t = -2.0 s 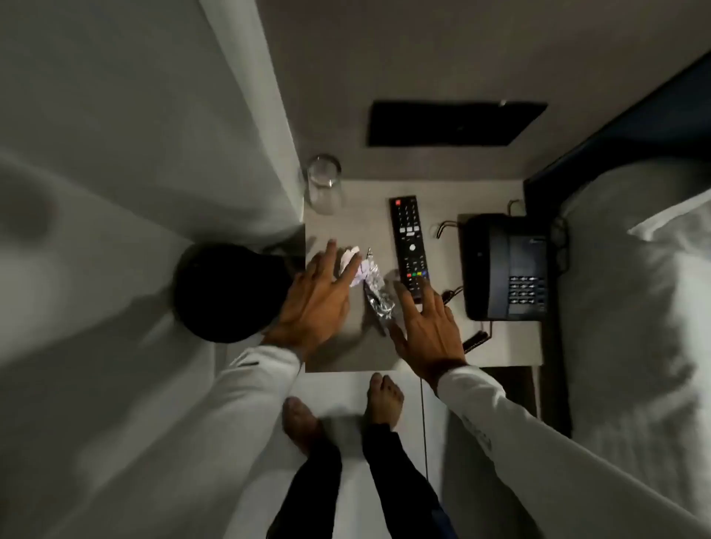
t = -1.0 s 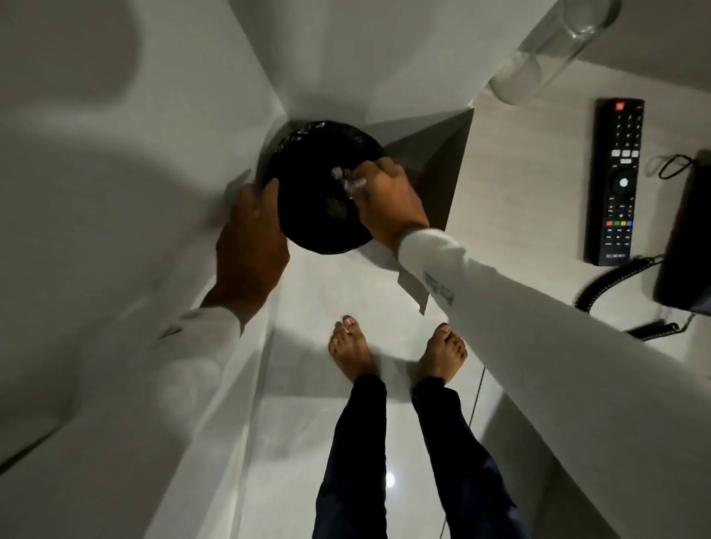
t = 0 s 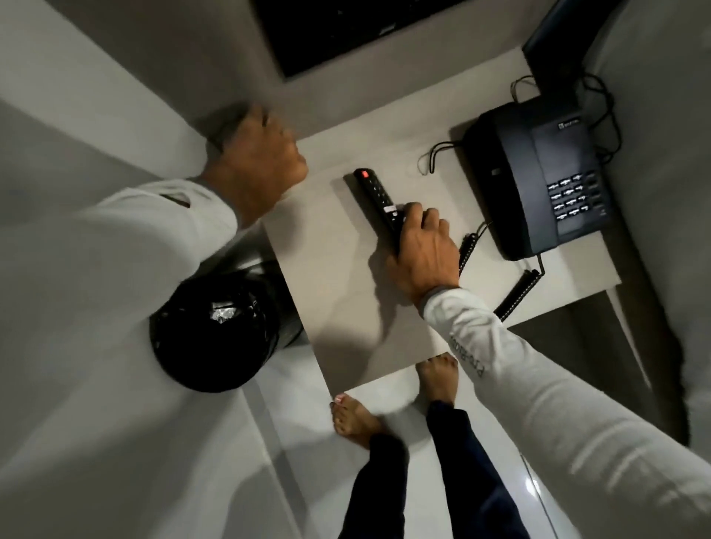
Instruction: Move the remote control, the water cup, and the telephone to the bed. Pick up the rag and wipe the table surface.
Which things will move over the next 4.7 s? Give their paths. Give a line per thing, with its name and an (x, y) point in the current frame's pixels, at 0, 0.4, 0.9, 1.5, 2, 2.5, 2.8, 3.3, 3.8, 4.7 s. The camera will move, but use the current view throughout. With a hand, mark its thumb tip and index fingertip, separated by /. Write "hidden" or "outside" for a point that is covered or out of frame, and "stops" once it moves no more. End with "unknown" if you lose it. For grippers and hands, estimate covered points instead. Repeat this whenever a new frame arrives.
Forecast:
black remote control: (389, 217) (531, 205) outside outside outside outside outside outside outside hidden
clear drinking glass: (308, 161) (359, 161) outside outside outside outside outside outside outside hidden
black corded telephone: (538, 176) (538, 176) (538, 176) (538, 176) (535, 173) (542, 219) outside outside outside hidden
left hand: (277, 174)/(272, 165) (399, 190)/(377, 131) outside outside (501, 177)/(494, 204) (524, 214)/(491, 216) outside outside outside outside
right hand: (389, 248)/(408, 214) (521, 219)/(525, 227) outside outside (594, 164)/(597, 162) (600, 252)/(610, 236) outside outside outside outside

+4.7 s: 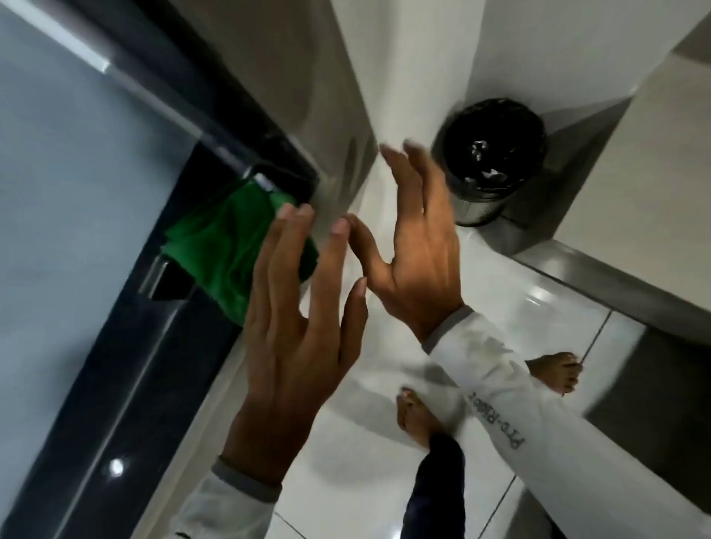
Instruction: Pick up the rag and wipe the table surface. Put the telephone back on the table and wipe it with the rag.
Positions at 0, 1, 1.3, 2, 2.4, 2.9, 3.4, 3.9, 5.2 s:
folded green rag: (233, 244) (606, 193) outside outside (620, 187) outside (663, 118) (654, 171) (650, 179)
left hand: (350, 271)/(331, 224) (564, 204)/(537, 157) outside (625, 180)/(620, 149) (560, 143)/(557, 110) (610, 148)/(610, 113) (580, 108)/(573, 81) (613, 131)/(597, 104) outside
right hand: (344, 211)/(382, 155) (621, 186)/(584, 181) outside outside (577, 181)/(606, 158) outside (622, 129)/(658, 92) (634, 171)/(686, 145) outside

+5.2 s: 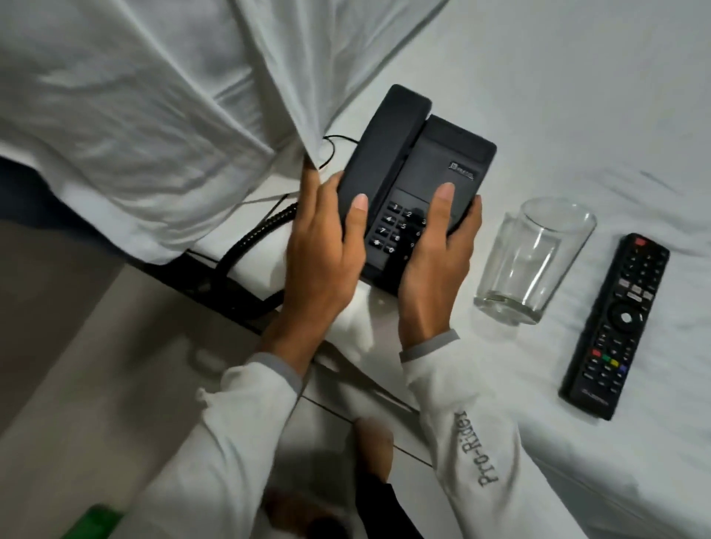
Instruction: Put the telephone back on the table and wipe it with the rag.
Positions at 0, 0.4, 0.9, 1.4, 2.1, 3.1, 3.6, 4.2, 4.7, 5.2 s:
black corded telephone: (411, 191) (364, 263) (134, 419) (194, 354) stops
folded green rag: (94, 525) (94, 525) (94, 525) (94, 525) outside (149, 342) (252, 397) (178, 302) (264, 357) (167, 473)
left hand: (353, 198)/(335, 174) (306, 291)/(291, 256) (125, 478)/(79, 458) (192, 398)/(152, 390) outside (156, 406)/(130, 371) (155, 403)/(110, 367) (163, 400)/(108, 364) (164, 399)/(108, 364) (61, 432)/(79, 402)
right hand: (448, 193)/(470, 184) (404, 267)/(426, 239) (112, 408)/(132, 357) (178, 335)/(200, 306) outside/(93, 520) (148, 391)/(105, 361) (256, 441)/(205, 421) (185, 346)/(141, 321) (262, 415)/(229, 381) (142, 461)/(104, 458)

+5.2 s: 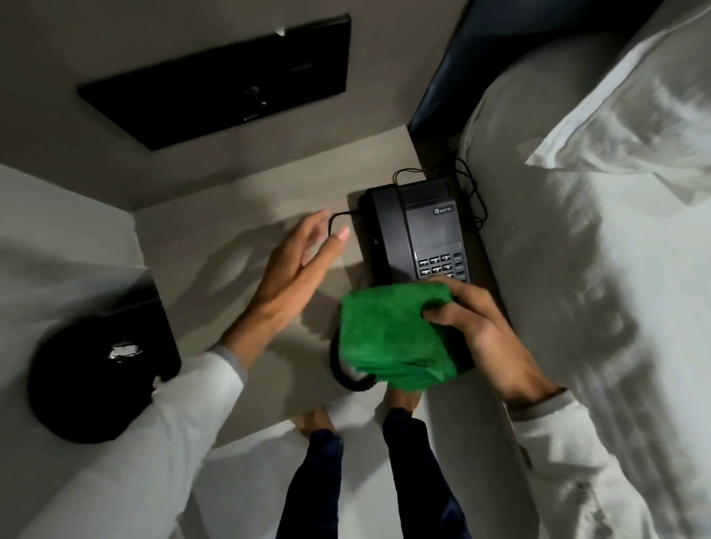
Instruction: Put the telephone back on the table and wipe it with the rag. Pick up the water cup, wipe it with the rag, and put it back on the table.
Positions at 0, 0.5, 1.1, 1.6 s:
folded green rag: (398, 335) (291, 288) outside outside
left hand: (344, 232)/(334, 213) (287, 279)/(295, 268) outside outside
right hand: (425, 316)/(404, 289) (337, 261)/(346, 234) outside outside

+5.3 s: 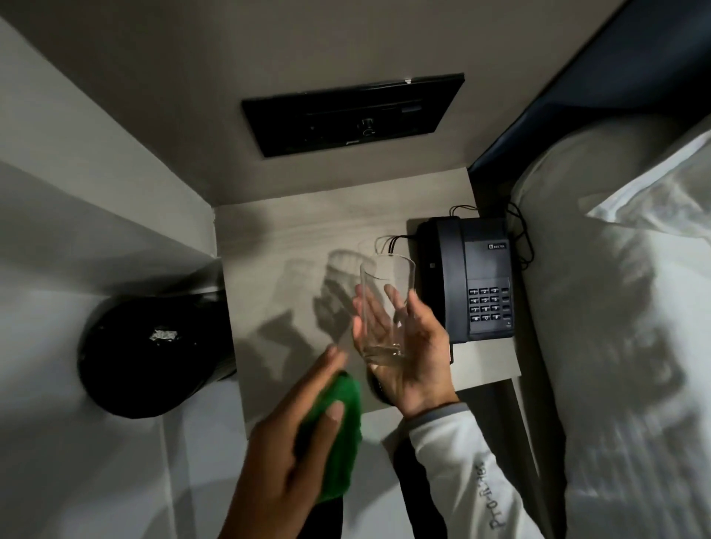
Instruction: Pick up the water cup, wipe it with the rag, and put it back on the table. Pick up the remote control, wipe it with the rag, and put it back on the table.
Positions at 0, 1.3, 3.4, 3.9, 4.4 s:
black remote control: hidden hidden (417, 257) (394, 240) (379, 260)
clear drinking glass: (386, 309) (234, 232) stops
folded green rag: (333, 436) (232, 337) hidden (399, 272) (337, 320)
left hand: (329, 394)/(322, 341) (198, 316)/(212, 289) unknown
right hand: (399, 292)/(383, 285) (280, 231)/(306, 191) (408, 229)/(381, 234) (408, 242)/(371, 248) (381, 236)/(371, 244)

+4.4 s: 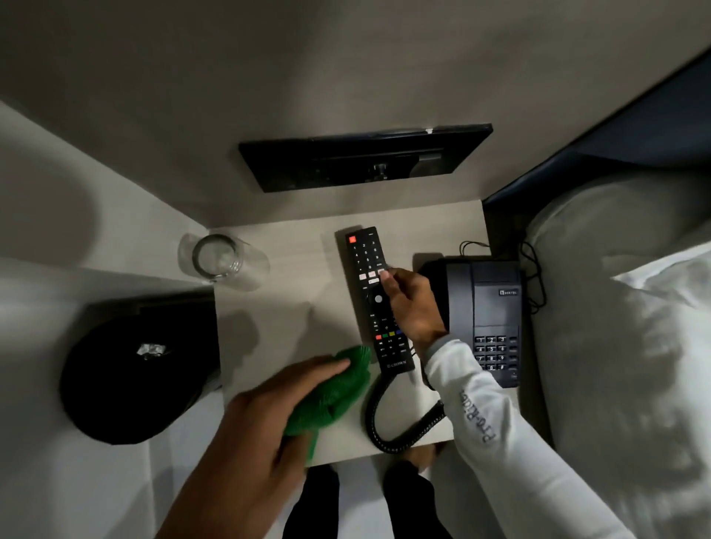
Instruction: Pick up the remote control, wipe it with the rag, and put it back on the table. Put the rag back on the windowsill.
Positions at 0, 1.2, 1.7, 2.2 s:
black remote control: (380, 300) (345, 359) stops

